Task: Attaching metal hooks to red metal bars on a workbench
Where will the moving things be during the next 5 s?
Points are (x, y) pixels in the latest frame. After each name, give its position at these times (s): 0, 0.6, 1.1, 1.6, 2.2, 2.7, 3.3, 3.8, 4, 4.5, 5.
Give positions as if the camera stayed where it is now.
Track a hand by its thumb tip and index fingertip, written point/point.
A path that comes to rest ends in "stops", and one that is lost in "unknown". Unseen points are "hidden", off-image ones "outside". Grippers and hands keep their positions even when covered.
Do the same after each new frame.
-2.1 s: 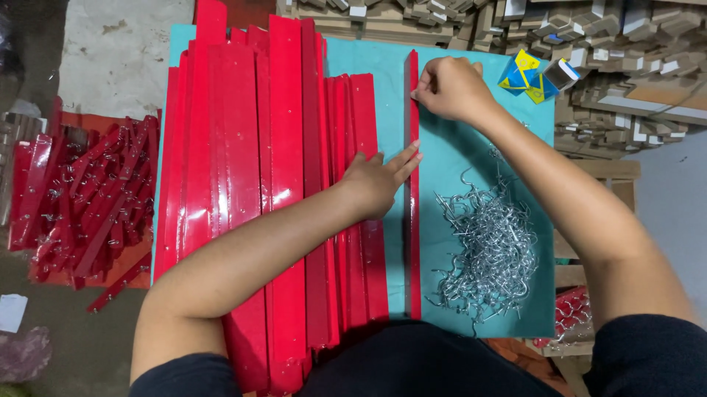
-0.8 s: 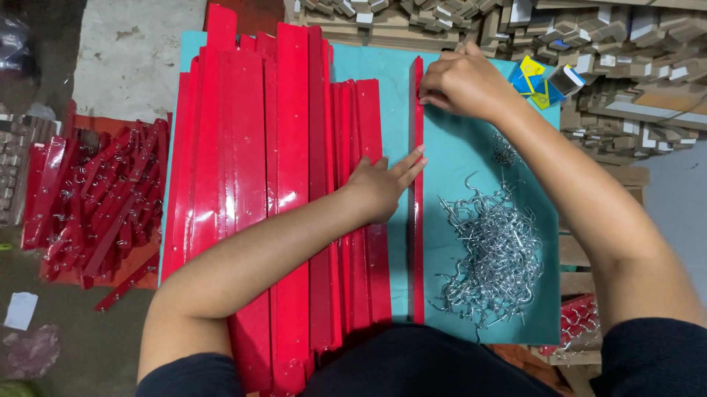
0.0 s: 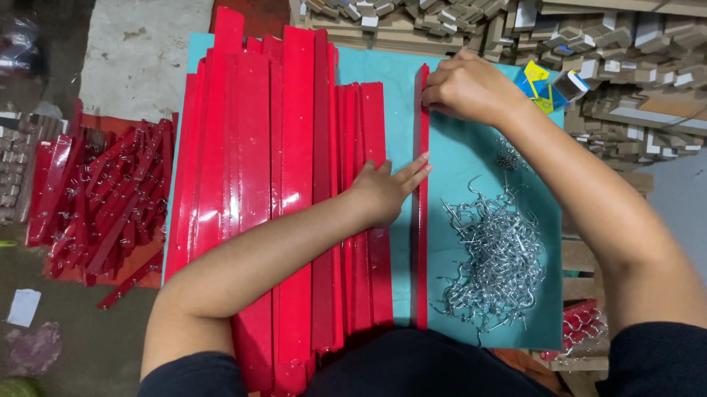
narrow red bar: (422, 195) (422, 196) (423, 195) (423, 191) (428, 164) stops
small silver screw eye: hidden hidden hidden hidden hidden (511, 148) (432, 234) (431, 234) (429, 234) (431, 234) hidden
left hand: (385, 206)/(430, 167) (396, 209)/(426, 166) (397, 209)/(427, 167) (397, 210)/(430, 169) (394, 205)/(431, 171) (403, 220)/(433, 198) (399, 223)/(431, 202) stops
right hand: (434, 107)/(431, 104) (436, 105)/(431, 101) (429, 111)/(436, 109) (432, 95)/(441, 106) (511, 133)/(515, 135) (514, 147)/(517, 142) (441, 240)/(434, 230) (437, 239)/(433, 234) (433, 238)/(432, 234) (437, 237)/(437, 241) (434, 242)/(430, 237)

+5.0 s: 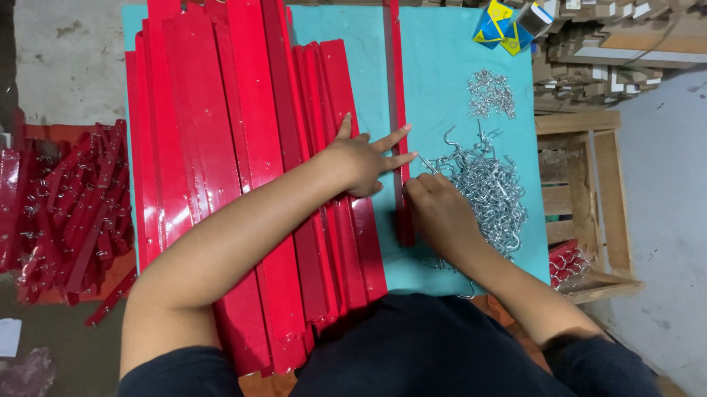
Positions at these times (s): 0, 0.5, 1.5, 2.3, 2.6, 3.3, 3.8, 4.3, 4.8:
right hand: (414, 201)/(410, 196) (411, 210)/(403, 183) (400, 202)/(410, 185) (403, 198)/(416, 202) (409, 204)/(405, 188) (412, 205)/(408, 187) (404, 197)/(415, 197) (408, 198)/(415, 196) (414, 201)/(410, 187)

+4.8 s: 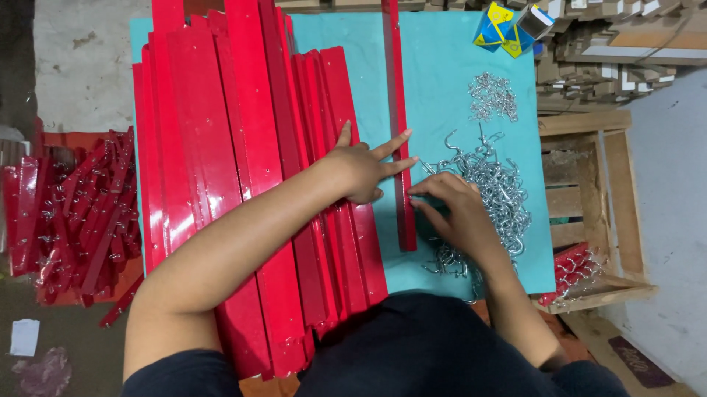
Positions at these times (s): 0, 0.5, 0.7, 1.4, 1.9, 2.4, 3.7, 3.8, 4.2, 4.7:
narrow red bar: (399, 120) (398, 118) (399, 118) (399, 118) (399, 119) (399, 119) (399, 119) (401, 120) (396, 121) (383, 117)
right hand: (414, 204)/(410, 191) (407, 199)/(421, 204) (408, 206)/(414, 194) (406, 207)/(415, 197) (406, 197)/(418, 200) (416, 202)/(415, 199) (408, 201)/(420, 205) (408, 201)/(420, 207) (418, 195)/(427, 189) (456, 145)/(459, 144)

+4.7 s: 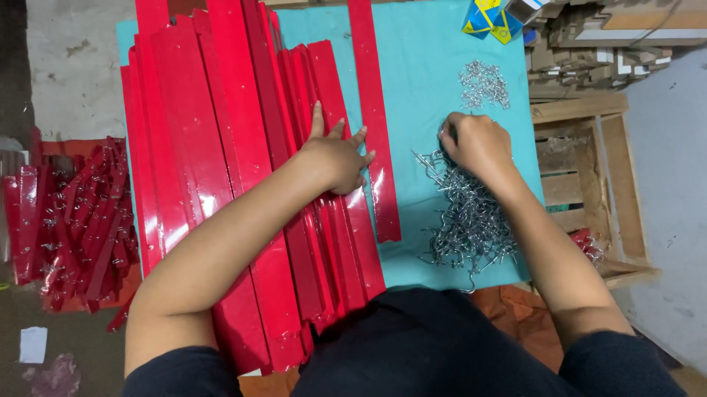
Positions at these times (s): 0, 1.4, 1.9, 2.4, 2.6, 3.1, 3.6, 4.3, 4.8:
silver screw hook: (444, 132) (397, 216) (392, 219) (388, 223) (389, 221) (399, 224) (393, 218) (400, 224) (400, 224)
left hand: (361, 182)/(371, 157) (361, 207)/(386, 194) stops
right hand: (447, 135)/(451, 135) (413, 227)/(399, 225) (410, 228)/(391, 223) (406, 228)/(387, 220) (405, 228)/(387, 221) (413, 229)/(396, 206) (412, 231)/(399, 220) (415, 207)/(411, 196) (446, 154)/(439, 147)

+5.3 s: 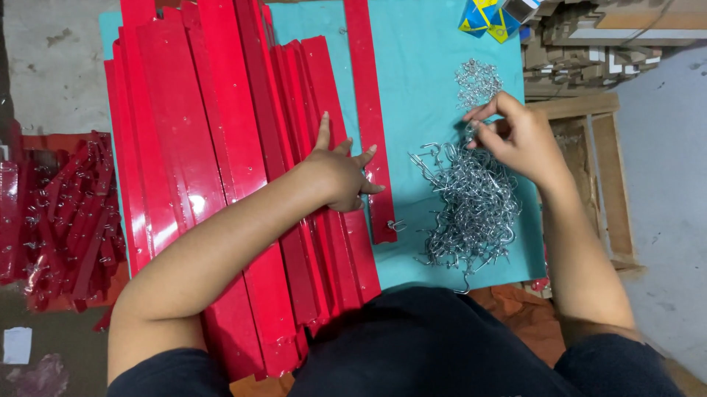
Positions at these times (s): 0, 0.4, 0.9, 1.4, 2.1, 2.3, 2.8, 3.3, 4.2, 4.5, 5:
silver screw hook: (471, 130) (397, 162) (396, 165) (384, 166) stops
small tangle of silver hooks: hidden hidden hidden hidden hidden hidden (465, 129) (454, 107) (410, 132) (409, 132) (415, 122)
left hand: (360, 205)/(379, 190) (360, 203)/(379, 188) (357, 203)/(378, 189) (357, 203)/(379, 188) (360, 203)/(378, 189) (360, 203)/(377, 189) (372, 187)/(381, 177) (390, 153)/(382, 156) (407, 111)/(421, 106) (408, 121)/(423, 114) (412, 158)/(424, 99)
right hand: (475, 130)/(477, 121) (401, 163)/(394, 152) (398, 171)/(394, 170) (387, 170)/(389, 168) (398, 175)/(397, 152) (465, 128)/(476, 121) (467, 127)/(470, 121) (473, 97)/(478, 94) (432, 132)/(440, 130) (426, 131)/(436, 129) (441, 114)/(450, 114)

